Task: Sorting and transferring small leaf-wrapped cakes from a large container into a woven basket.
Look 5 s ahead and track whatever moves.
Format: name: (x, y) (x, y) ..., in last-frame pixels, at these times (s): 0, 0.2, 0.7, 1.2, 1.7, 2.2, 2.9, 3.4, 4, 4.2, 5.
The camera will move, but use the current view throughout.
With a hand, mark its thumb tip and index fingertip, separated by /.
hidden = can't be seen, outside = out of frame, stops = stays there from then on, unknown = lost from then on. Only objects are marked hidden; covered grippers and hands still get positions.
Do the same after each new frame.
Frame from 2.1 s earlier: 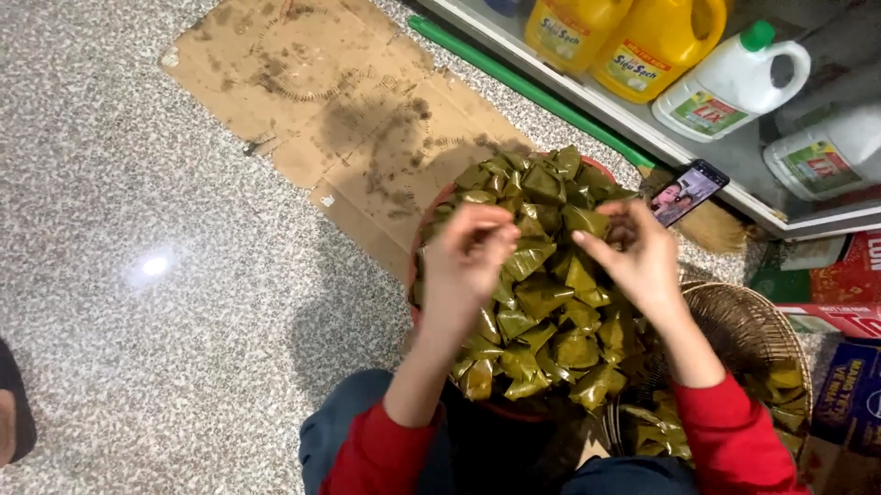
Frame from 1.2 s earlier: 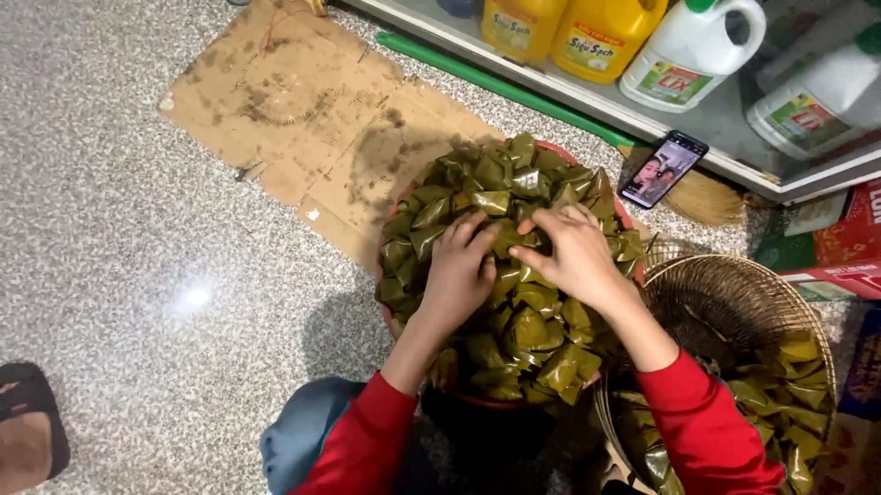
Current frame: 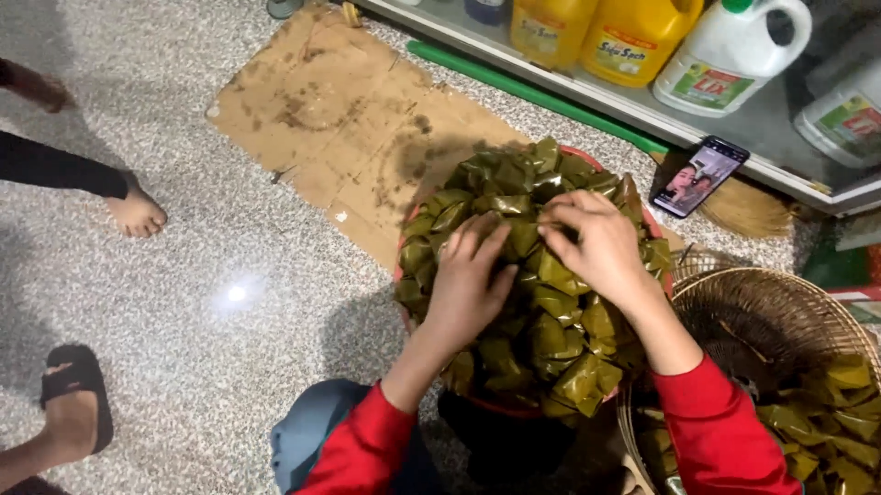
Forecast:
red plastic basin of leaf-wrapped cakes: (533, 278) (533, 278) (533, 278) (533, 278) (533, 278) (533, 278) (533, 278) (526, 281) (517, 281) (501, 287) (478, 285)
leaf-wrapped cake: (522, 237) (521, 229) (515, 259) (522, 254) (521, 229) (514, 238) (516, 245) (516, 245) (516, 245) hidden hidden
left hand: (513, 267)/(511, 225) (531, 255)/(518, 203) (525, 269)/(526, 244) (491, 263)/(516, 216) (484, 238)/(493, 226) (495, 261)/(489, 234) (437, 261)/(434, 241) (418, 356)/(430, 352) (389, 310)/(403, 309) (379, 251)/(376, 251) (406, 194)/(409, 210)
right hand: (545, 234)/(545, 227) (539, 221)/(538, 216) (532, 265)/(527, 250) (535, 255)/(532, 231) (530, 260)/(540, 221) (533, 264)/(547, 247) (654, 193)/(654, 187) (642, 199)/(639, 214) (658, 238)/(642, 239) (652, 324)/(634, 341) (669, 207)/(676, 213)

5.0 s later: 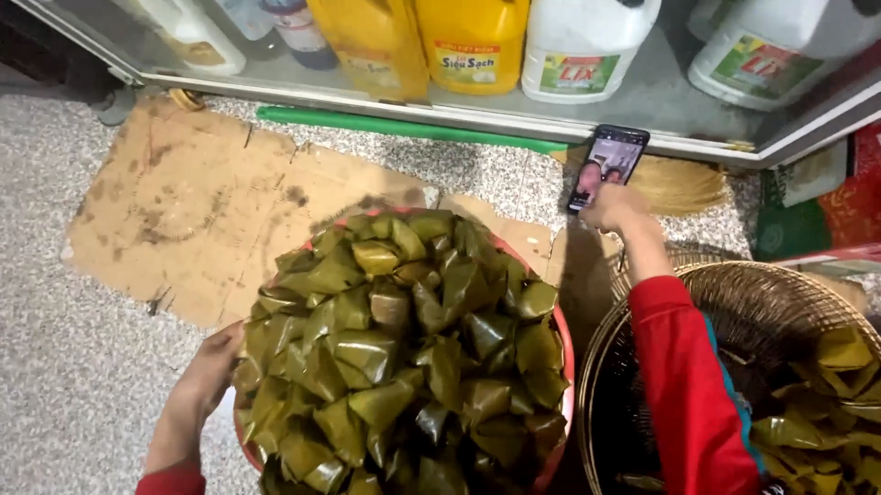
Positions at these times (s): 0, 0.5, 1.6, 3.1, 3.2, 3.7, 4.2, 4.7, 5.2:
red plastic basin of leaf-wrapped cakes: (403, 368) (390, 365) (374, 392) stops
leaf-wrapped cake: hidden hidden (703, 326) (371, 445) (378, 441) (479, 405) (493, 360) (487, 373) (476, 366)
left hand: (254, 321)/(272, 331) (248, 321)/(262, 337) (298, 372)/(311, 336) (376, 493)/(396, 395) outside/(388, 383) (470, 449)/(445, 316) (460, 386)/(489, 345) (457, 397)/(486, 359) (486, 400)/(544, 352)
right hand: (583, 217)/(592, 222) (670, 185)/(689, 193) (749, 323)/(751, 309) (418, 465)/(392, 462) (434, 457)/(405, 471) (486, 427)/(495, 356) (495, 379)/(512, 353) (492, 400)/(499, 370) (661, 370)/(657, 327)

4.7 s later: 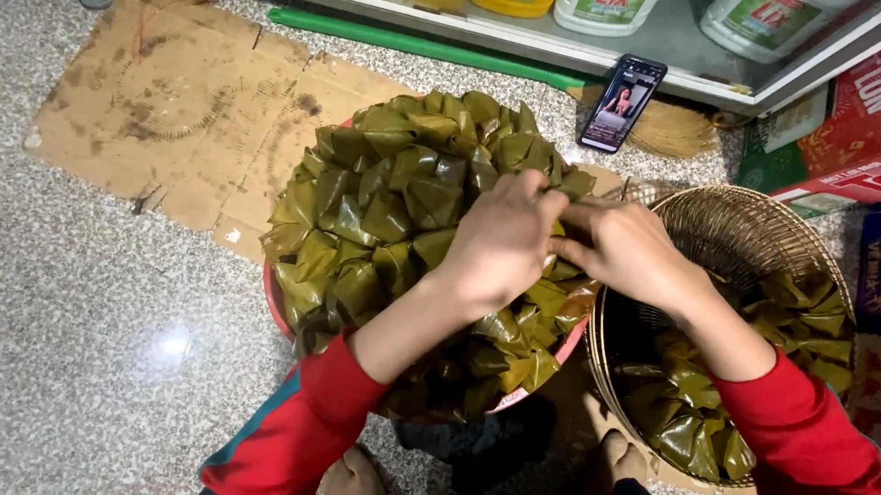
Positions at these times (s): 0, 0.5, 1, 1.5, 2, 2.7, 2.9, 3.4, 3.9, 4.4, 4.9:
leaf-wrapped cake: (562, 223) (551, 217) (541, 211) (541, 211) (541, 211) hidden hidden hidden hidden hidden hidden
leaf-wrapped cake: hidden hidden (796, 296) (790, 279) (604, 289) (570, 198) (555, 187) (566, 185) (565, 191) (555, 209) (564, 211)
left hand: (529, 247)/(556, 215) (544, 265)/(604, 218) (606, 290)/(636, 241) (593, 287)/(602, 253) (612, 316)/(627, 273) (508, 228)/(527, 186) (549, 239)/(545, 209) (549, 244)/(549, 210) (540, 234)/(546, 200) (546, 256)/(541, 207) (537, 246)/(553, 187)
right hand: (556, 257)/(559, 235) (722, 214)/(719, 182) (791, 299)/(798, 298) (797, 275)/(808, 281) (631, 279)/(607, 270) (606, 210)/(576, 171) (596, 183)/(581, 161) (587, 206)/(564, 149) (589, 191)/(562, 172) (586, 185)/(562, 185) (551, 230)/(575, 175)

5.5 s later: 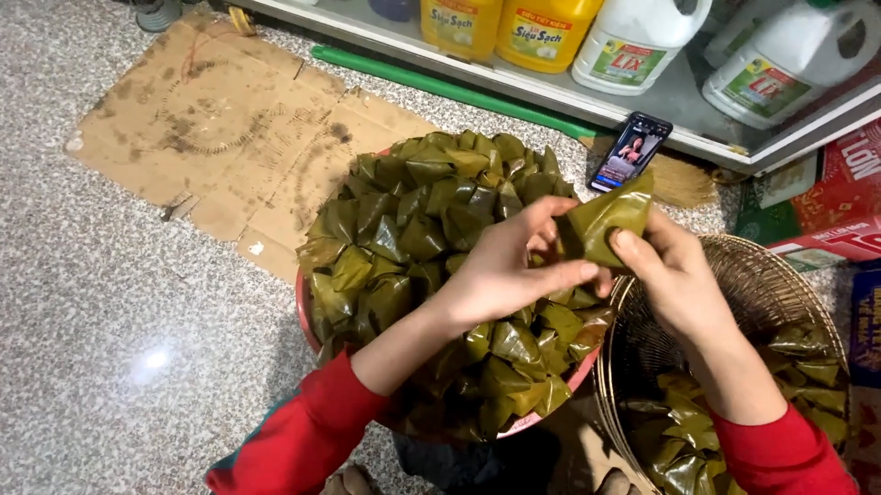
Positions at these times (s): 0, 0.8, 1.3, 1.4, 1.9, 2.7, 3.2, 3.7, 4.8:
leaf-wrapped cake: (607, 224) (583, 218) (567, 232) (566, 232) (559, 232) (549, 232) stops
brownish leaf-wrapped cake: hidden hidden hidden hidden (681, 388) (641, 343) (590, 361) (502, 303) hidden
left hand: (594, 273)/(590, 221) (511, 230)/(557, 174) (549, 248)/(567, 208) (545, 241)/(563, 213) (556, 264)/(627, 217) (619, 357)/(635, 280) (530, 304)/(558, 260) (471, 270)/(506, 244) (589, 279)/(600, 265)
right hand: (616, 241)/(594, 228) (572, 244)/(589, 194) (557, 259)/(568, 228) (564, 253)/(571, 205) (679, 390)/(681, 371) (653, 381)/(673, 318) (599, 391)/(594, 349) (502, 317)/(498, 288) (765, 366)/(780, 367)

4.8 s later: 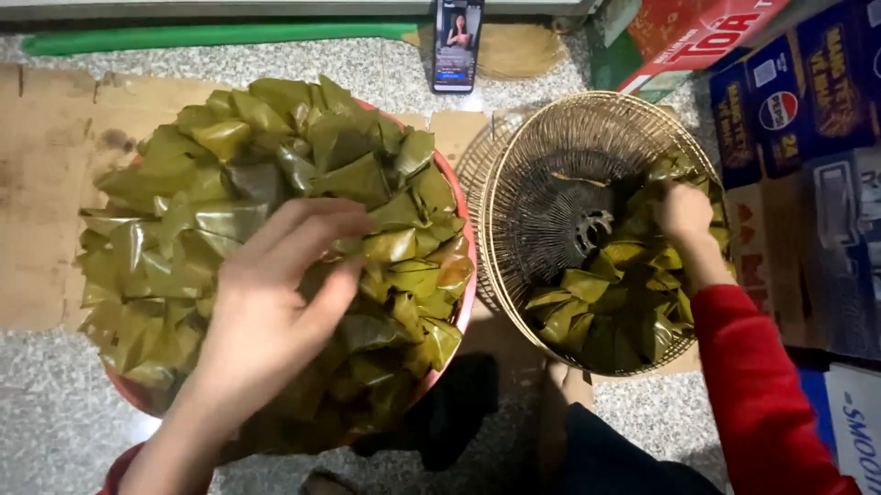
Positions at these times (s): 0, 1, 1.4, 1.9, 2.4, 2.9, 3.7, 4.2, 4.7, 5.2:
leaf-wrapped cake: (658, 203) (297, 272) (191, 400) (229, 409) (281, 385) hidden hidden hidden hidden hidden
leaf-wrapped cake: hidden hidden hidden hidden hidden (615, 271) (605, 456) outside outside (577, 387)
left hand: (354, 257)/(370, 229) (252, 343)/(253, 319) outside/(95, 395) (226, 407)/(221, 421) (308, 398)/(240, 354) (342, 411)/(270, 383) outside/(561, 431) outside outside (596, 431)/(562, 380)
right hand: (649, 203)/(661, 198) (317, 301)/(277, 179) (292, 382)/(180, 262) (371, 352)/(304, 273) (605, 193)/(601, 165) (606, 300)/(605, 260) (667, 473)/(656, 440) outside (600, 277)/(601, 252) (594, 382)/(569, 362)

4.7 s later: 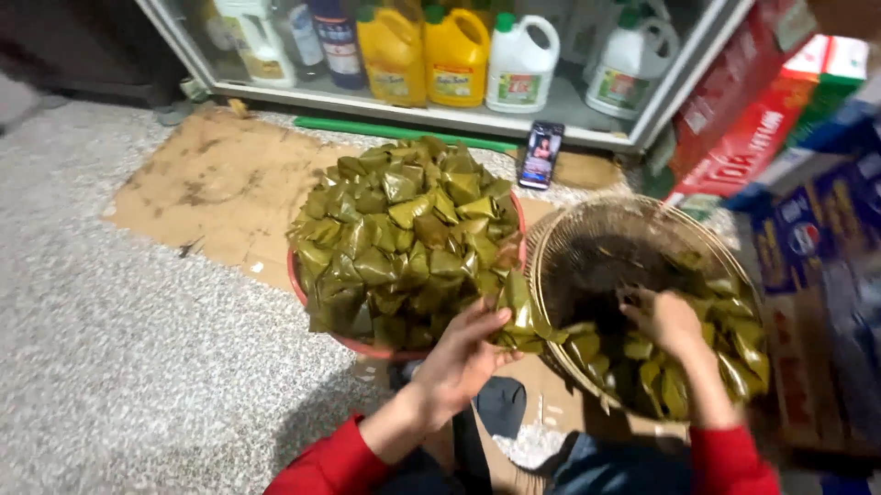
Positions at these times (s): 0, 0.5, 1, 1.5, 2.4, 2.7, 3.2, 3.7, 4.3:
leaf-wrapped cake: (516, 313) (576, 332) (580, 352) (578, 328) (563, 347) (558, 357) (537, 362) (508, 219) (456, 215)
left hand: (505, 317)/(509, 305) (586, 343)/(568, 307) (581, 361)/(582, 334) (581, 343)/(580, 323) (536, 356)/(546, 323) (556, 375)/(555, 338) (536, 376)/(537, 348) (493, 309)/(488, 272) (503, 319)/(510, 294)
right hand: (623, 310)/(629, 296) (596, 340)/(580, 329) (588, 323)/(582, 316) (579, 337)/(582, 307) (558, 347)/(552, 324) (555, 361)/(564, 305) (547, 379)/(545, 318) (513, 229)/(526, 214) (468, 226)/(473, 206)

